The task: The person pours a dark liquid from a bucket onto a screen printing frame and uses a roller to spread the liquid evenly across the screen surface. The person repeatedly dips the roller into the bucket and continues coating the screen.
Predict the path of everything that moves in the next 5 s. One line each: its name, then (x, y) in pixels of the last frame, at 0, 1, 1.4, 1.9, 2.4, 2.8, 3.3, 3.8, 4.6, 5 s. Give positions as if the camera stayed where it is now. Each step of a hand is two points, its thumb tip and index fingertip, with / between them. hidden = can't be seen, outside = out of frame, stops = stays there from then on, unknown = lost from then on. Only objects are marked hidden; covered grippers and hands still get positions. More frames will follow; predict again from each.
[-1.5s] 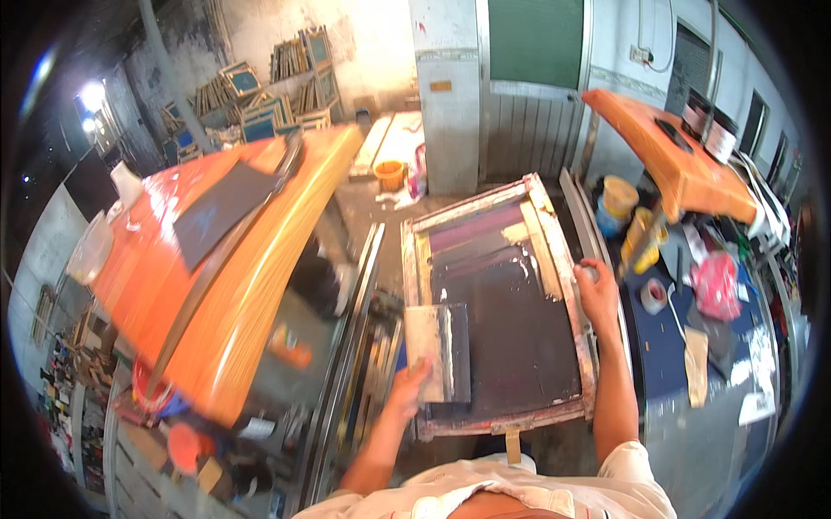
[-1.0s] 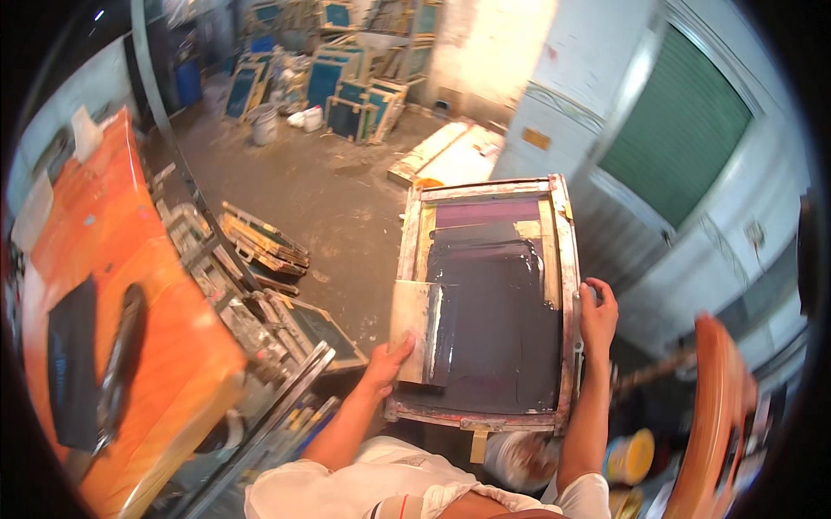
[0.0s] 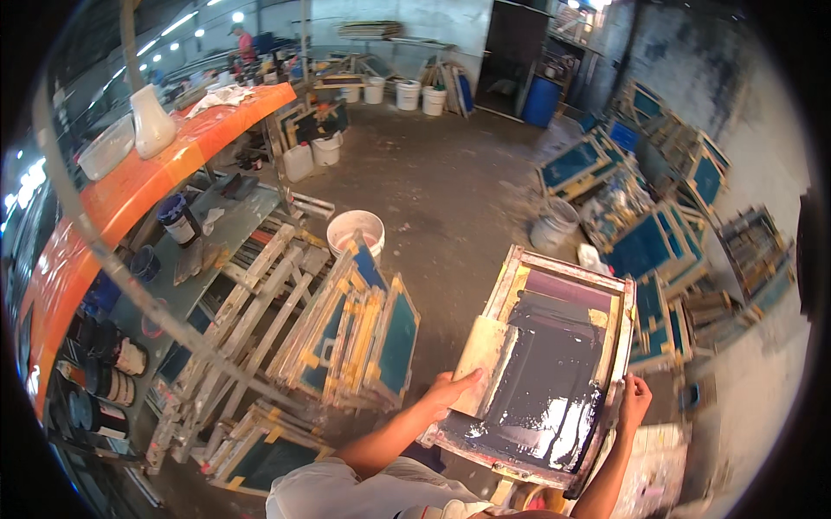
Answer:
ink-covered screen printing frame: (543, 370) (456, 116) (401, 92) (357, 84) (327, 86) (321, 90) stops
wooden squeegee: (484, 367) (439, 95) (393, 71) (356, 66) (325, 64) (318, 69) (316, 72) (315, 73) (339, 67) (337, 65)
left hand: (480, 373)/(480, 380) (440, 93)/(440, 100) (395, 69)/(396, 75) (358, 63)/(357, 71) (327, 61)/(327, 67) (319, 67)/(319, 72) (317, 70)/(316, 75) (317, 71)/(316, 76) (337, 69)/(334, 68) (336, 66)/(334, 67)
right hand: (630, 375)/(625, 379) (479, 85)/(481, 87) (419, 61)/(419, 62) (369, 55)/(369, 55) (338, 59)/(338, 60) (332, 63)/(332, 63) (332, 64)/(331, 64) (328, 60)/(328, 60) (352, 15)/(350, 13) (344, 14)/(343, 11)

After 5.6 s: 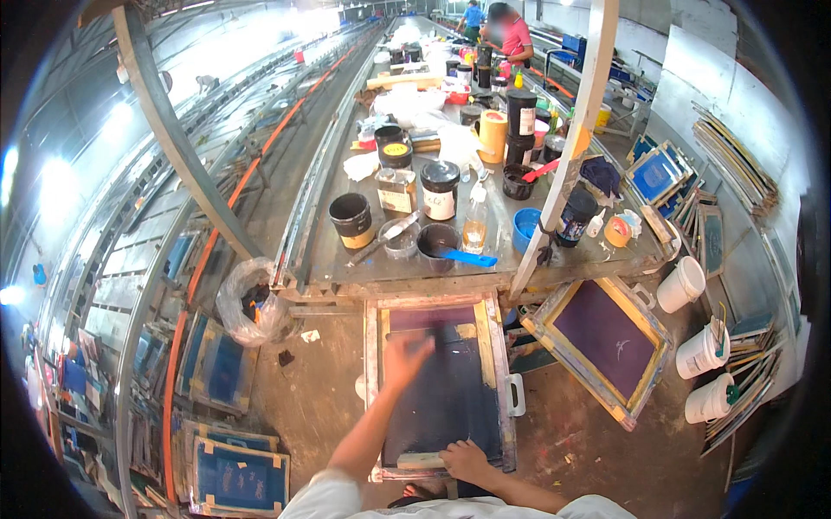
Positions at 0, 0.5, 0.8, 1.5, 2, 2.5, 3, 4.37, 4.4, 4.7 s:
wooden squeegee: (428, 461) (438, 452) (434, 451) (426, 467) (434, 454) (407, 381) (395, 377) (492, 406) (493, 407) (496, 416)
small black ink cup: (438, 247) (436, 244) (430, 267) (275, 454) (288, 482) (301, 485) (306, 494) (340, 488) (340, 487) (341, 479)
blue spatula: (466, 258) (464, 257) (456, 285) (235, 502) outside (269, 518) outside outside (305, 518) (302, 513)
left hand: (431, 346)/(420, 339) (454, 258)/(417, 249) (448, 279)/(415, 268) (266, 504)/(258, 465) outside/(274, 491) (268, 491)/(277, 472) (275, 495)/(284, 479) (317, 497)/(329, 482) (316, 496)/(329, 480) (318, 488)/(331, 474)
right hand: (447, 462)/(444, 458) (451, 452)/(446, 446) (446, 453)/(446, 450) (442, 471)/(442, 465) (450, 456)/(444, 448) (423, 385)/(418, 375) (413, 378)/(402, 372) (490, 412)/(497, 408) (492, 410)/(499, 407) (496, 418)/(501, 413)

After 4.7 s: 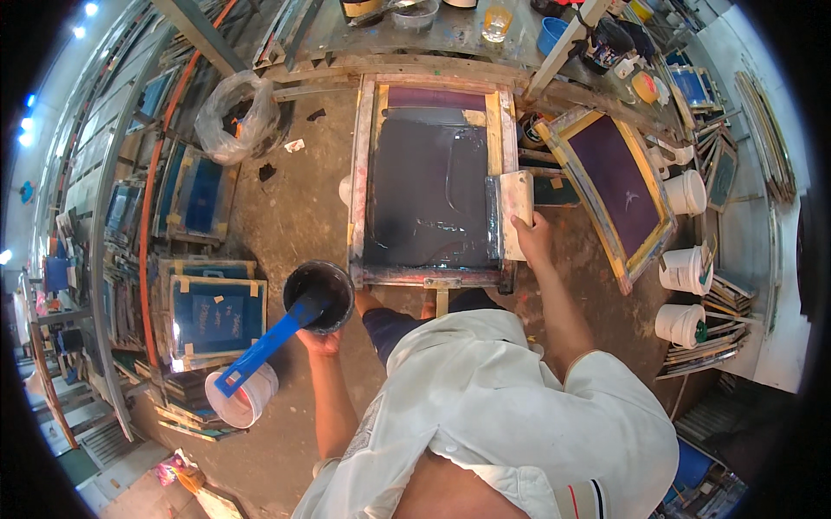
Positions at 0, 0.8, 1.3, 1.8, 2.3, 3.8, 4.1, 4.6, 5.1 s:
small black ink cup: (318, 297) (358, 280) (365, 262) (377, 249) (350, 245) (325, 259) (321, 260) (344, 249) (411, 240)
blue spatula: (269, 343) (305, 322) (342, 340) (414, 265) (410, 268) (443, 256) (428, 262) (468, 262) (472, 269)
left hand: (288, 301)/(306, 279) (318, 280)/(343, 260) (323, 279)/(334, 252) (329, 252)/(356, 230) (314, 257)/(332, 235) (289, 261)/(309, 239) (284, 266)/(305, 243) (308, 243)/(326, 233) (370, 232)/(396, 222)
right hand: (514, 217)/(519, 215) (521, 201)/(538, 182) (345, 330)/(345, 313) (470, 279)/(459, 261) (490, 284)/(467, 268) (483, 261)/(480, 257) (457, 268)/(456, 267) (506, 277)/(501, 273) (523, 299)/(518, 281)

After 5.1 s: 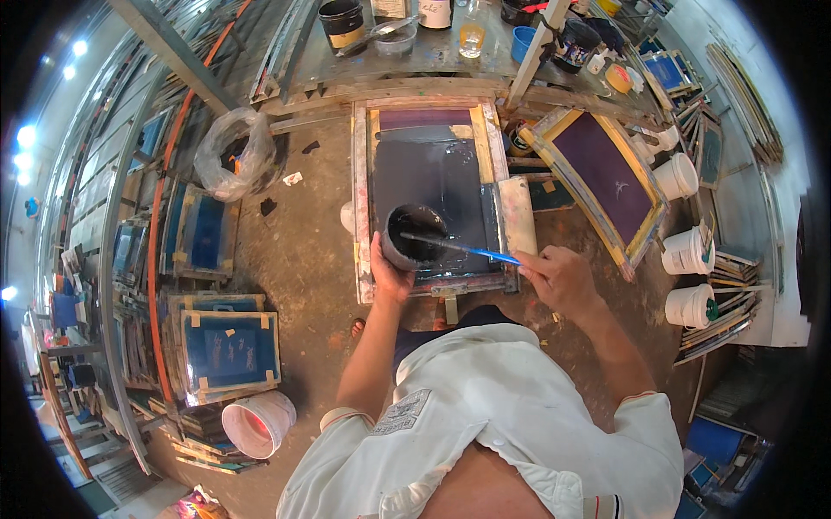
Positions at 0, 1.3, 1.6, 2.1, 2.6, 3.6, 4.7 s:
small black ink cup: (414, 237) (354, 235) (347, 237) (372, 222) (407, 213) (358, 219) (395, 199)
blue spatula: (473, 250) (434, 260) (431, 264) (491, 241) (471, 236) (473, 228) (476, 226)
left hand: (376, 233)/(399, 222) (316, 236)/(338, 219) (311, 238)/(331, 221) (336, 216)/(354, 206) (373, 208)/(395, 197) (325, 217)/(346, 202) (362, 198)/(381, 185)
right hand: (524, 272)/(516, 255) (467, 262)/(465, 261) (463, 267)/(459, 269) (529, 247)/(521, 247) (514, 266)/(506, 248) (484, 258)/(479, 258) (524, 262)/(517, 241)

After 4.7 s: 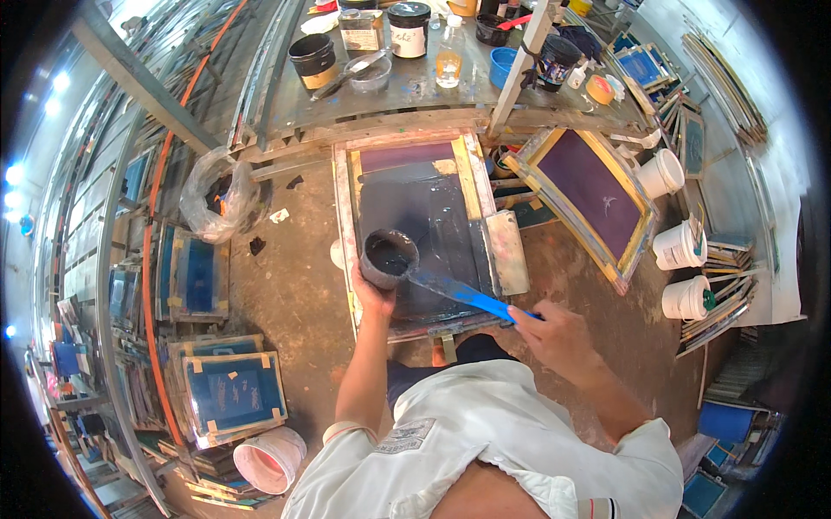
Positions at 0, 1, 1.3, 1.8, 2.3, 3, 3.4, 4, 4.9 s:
small black ink cup: (388, 258) (380, 279) (394, 267) (366, 256) (334, 286) (348, 289) (355, 291) (393, 269) (318, 303)
blue spatula: (473, 298) (470, 293) (474, 292) (488, 304) (456, 305) (419, 310) (471, 294) (471, 297) (432, 277)
left hand: (355, 259)/(373, 244) (345, 279)/(366, 265) (359, 264)/(378, 253) (331, 262)/(351, 246) (301, 292)/(319, 274) unknown
right hand: (520, 330)/(512, 311) (502, 323)/(497, 302) (518, 328)/(509, 310) (532, 326)/(525, 314) (498, 309)/(495, 308) (456, 311)/(453, 310) (509, 301)/(503, 298) (533, 319)/(521, 305) (464, 281)/(458, 273)

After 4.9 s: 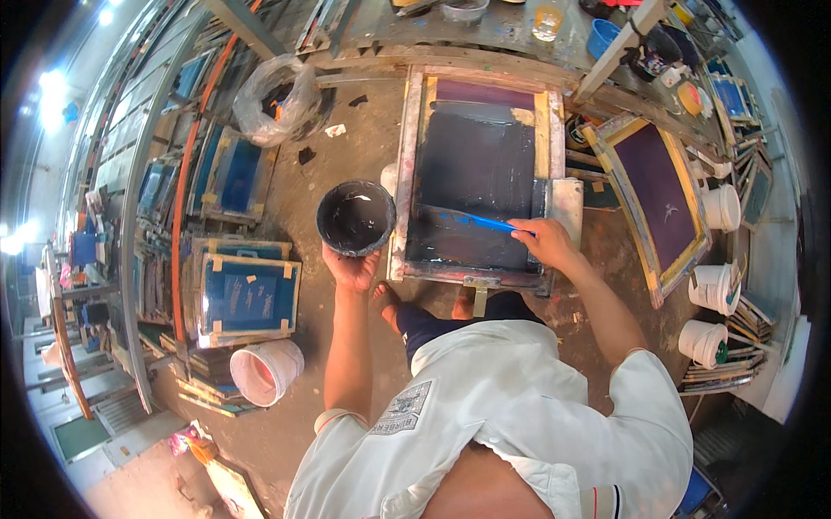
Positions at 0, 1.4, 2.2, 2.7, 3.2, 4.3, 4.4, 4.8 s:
wooden squeegee: (562, 214) (562, 214) (562, 214) (562, 214) (562, 214) (562, 214) (562, 214) (542, 217)
small black ink cup: (356, 218) (375, 243) (360, 241) (390, 232) (436, 218) (385, 243) (369, 239) (322, 254)
blue spatula: (483, 222) (450, 237) (467, 254) (509, 254) (496, 265) (340, 289) (324, 290) (289, 312)
left hand: (328, 225)/(350, 204) (345, 248)/(367, 228) (330, 247)/(351, 231) (355, 231)/(378, 218) (396, 213)/(421, 200) (356, 247)/(378, 229) (340, 245)/(360, 227) (297, 264)/(314, 240)
right hand: (515, 235)/(511, 225) (487, 251)/(481, 241) (504, 263)/(502, 259) (552, 267)/(543, 264) (551, 311)/(543, 289) (479, 263)/(495, 235) (556, 218)/(574, 206) (537, 214)/(551, 209)

